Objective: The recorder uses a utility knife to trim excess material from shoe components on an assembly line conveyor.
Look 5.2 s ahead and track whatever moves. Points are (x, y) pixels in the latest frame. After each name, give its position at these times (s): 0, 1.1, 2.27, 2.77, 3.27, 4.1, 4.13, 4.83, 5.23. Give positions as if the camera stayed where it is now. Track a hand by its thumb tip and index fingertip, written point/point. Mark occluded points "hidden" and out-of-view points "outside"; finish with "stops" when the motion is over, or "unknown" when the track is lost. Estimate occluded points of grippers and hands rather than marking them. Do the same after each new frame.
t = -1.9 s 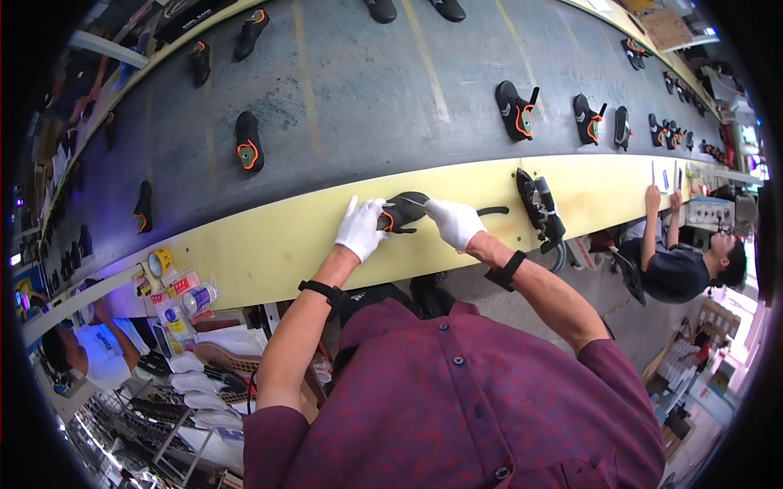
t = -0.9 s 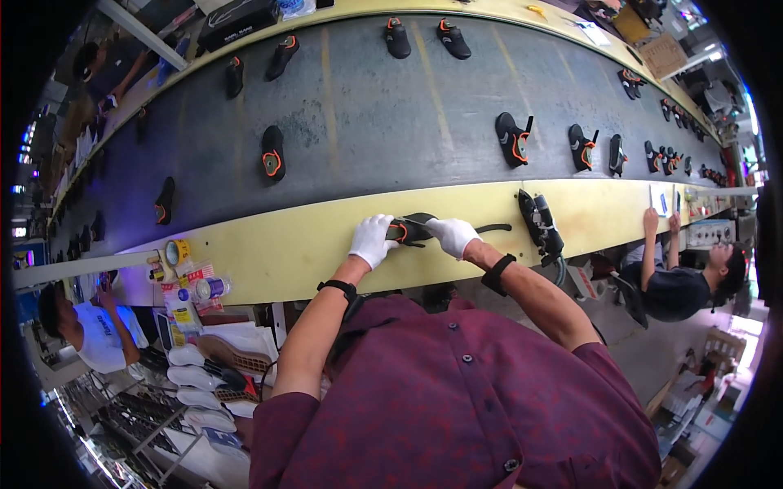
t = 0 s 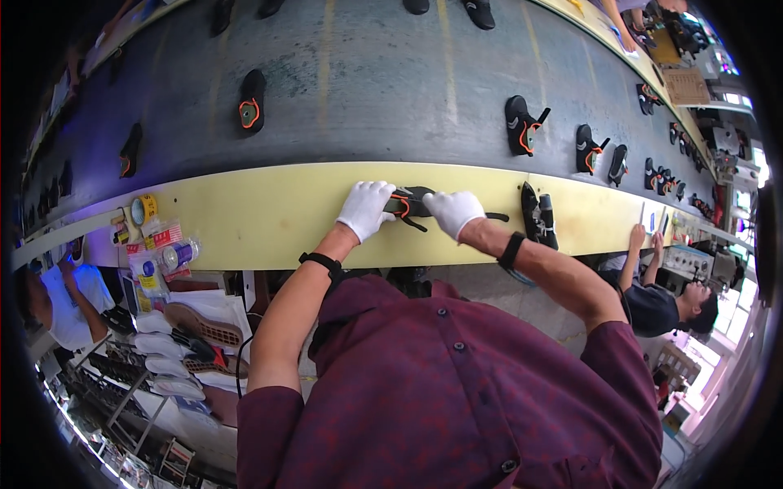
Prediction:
black shoe with orange trim: (409, 203) (409, 202) (391, 197) (387, 199) (385, 199) (402, 197) (403, 198) (404, 212) (401, 210)
yellow utility knife: hidden (452, 201) (472, 215) stops
left hand: (394, 217)/(391, 190) (390, 189)/(388, 186) (397, 203)/(399, 225) (398, 226)/(392, 227) (397, 234)/(394, 228) (391, 217)/(392, 187) (391, 217)/(392, 187) (400, 225)/(398, 198) (393, 225)/(378, 191)
right hand: (437, 209)/(434, 207) (465, 210)/(463, 198) (415, 210)/(394, 194) (402, 206)/(395, 199) (394, 212)/(397, 204) (403, 210)/(400, 199) (403, 210)/(399, 198) (404, 193)/(404, 191) (398, 188)/(402, 185)

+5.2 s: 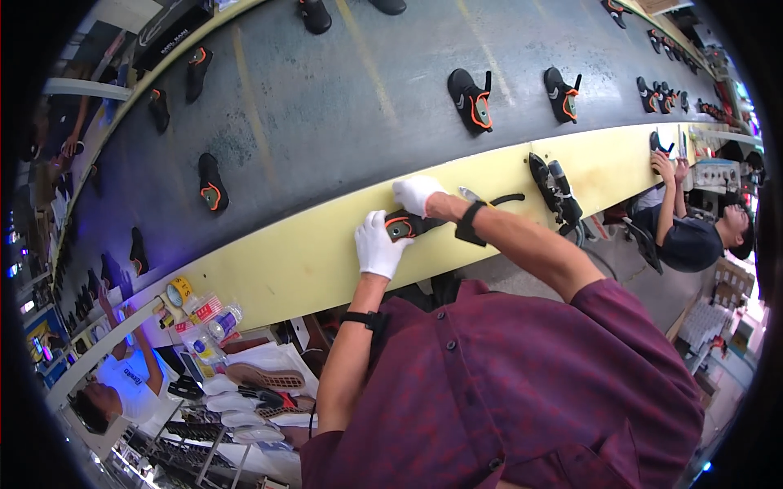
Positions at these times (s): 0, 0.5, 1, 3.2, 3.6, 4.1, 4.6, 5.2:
black shoe with orange trim: (410, 224) (399, 223) (430, 219) (504, 203) (489, 191) (528, 216) (499, 200) (473, 247)
left hand: (406, 241)/(381, 214) (390, 242)/(371, 215) (431, 231)/(417, 211) (464, 210)/(470, 199) (482, 205)/(467, 188) (475, 234)/(499, 215) (485, 219)/(478, 201) (429, 234)/(451, 224)
right hand: (400, 203)/(404, 198) (404, 237)/(400, 218) (417, 228)/(421, 207) (536, 172)/(516, 161) (514, 163)/(508, 156) (543, 189)/(522, 183) (517, 167)/(503, 168) (511, 218)/(481, 220)

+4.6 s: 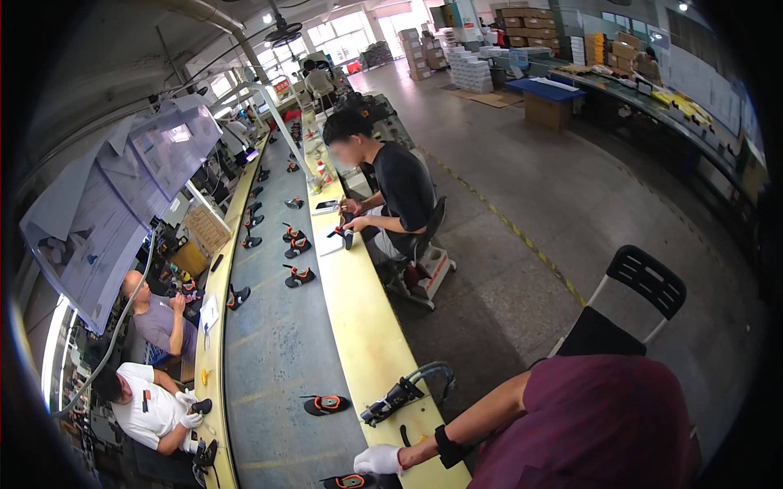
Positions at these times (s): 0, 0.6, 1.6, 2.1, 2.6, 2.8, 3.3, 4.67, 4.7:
black shoe with orange trim: (385, 482) outside outside stops
black shoe with orange trim: (346, 482) (346, 482) (346, 482) outside outside outside stops
yellow utility knife: (413, 455) (413, 455) (413, 455) (413, 455) (413, 455) (412, 453) (410, 454) (420, 440) (420, 440)
right hand: (360, 472)/(365, 475) (389, 487)/outside outside outside/(363, 477) outside/(436, 488) (421, 446)/(412, 442) (418, 447)/(412, 447) (430, 481)/(418, 488) (432, 486)/outside

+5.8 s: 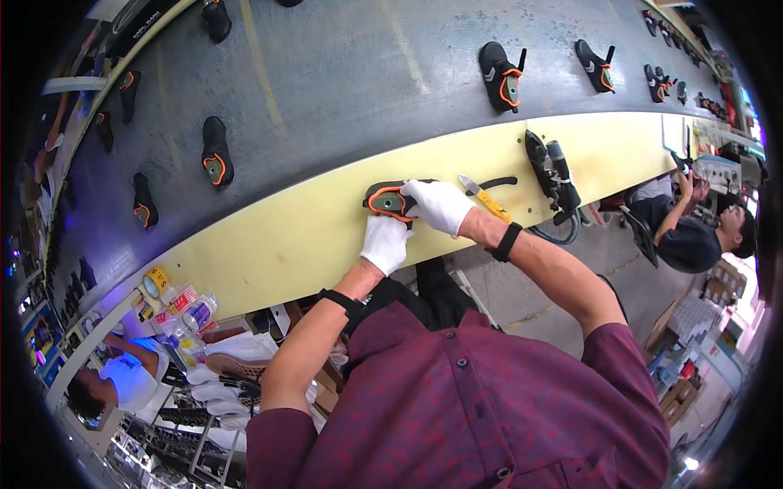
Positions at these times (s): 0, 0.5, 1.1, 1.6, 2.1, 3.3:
left hand: (411, 232)/(403, 232) (393, 225)/(382, 220) (390, 207)/(393, 182) (391, 210)/(396, 183) (405, 219)/(401, 188) (364, 215)/(341, 184)
right hand: (412, 210)/(406, 196) (408, 208)/(412, 196) (415, 208)/(410, 202) (407, 211)/(405, 205) (431, 205)/(429, 196) (405, 212)/(398, 193)

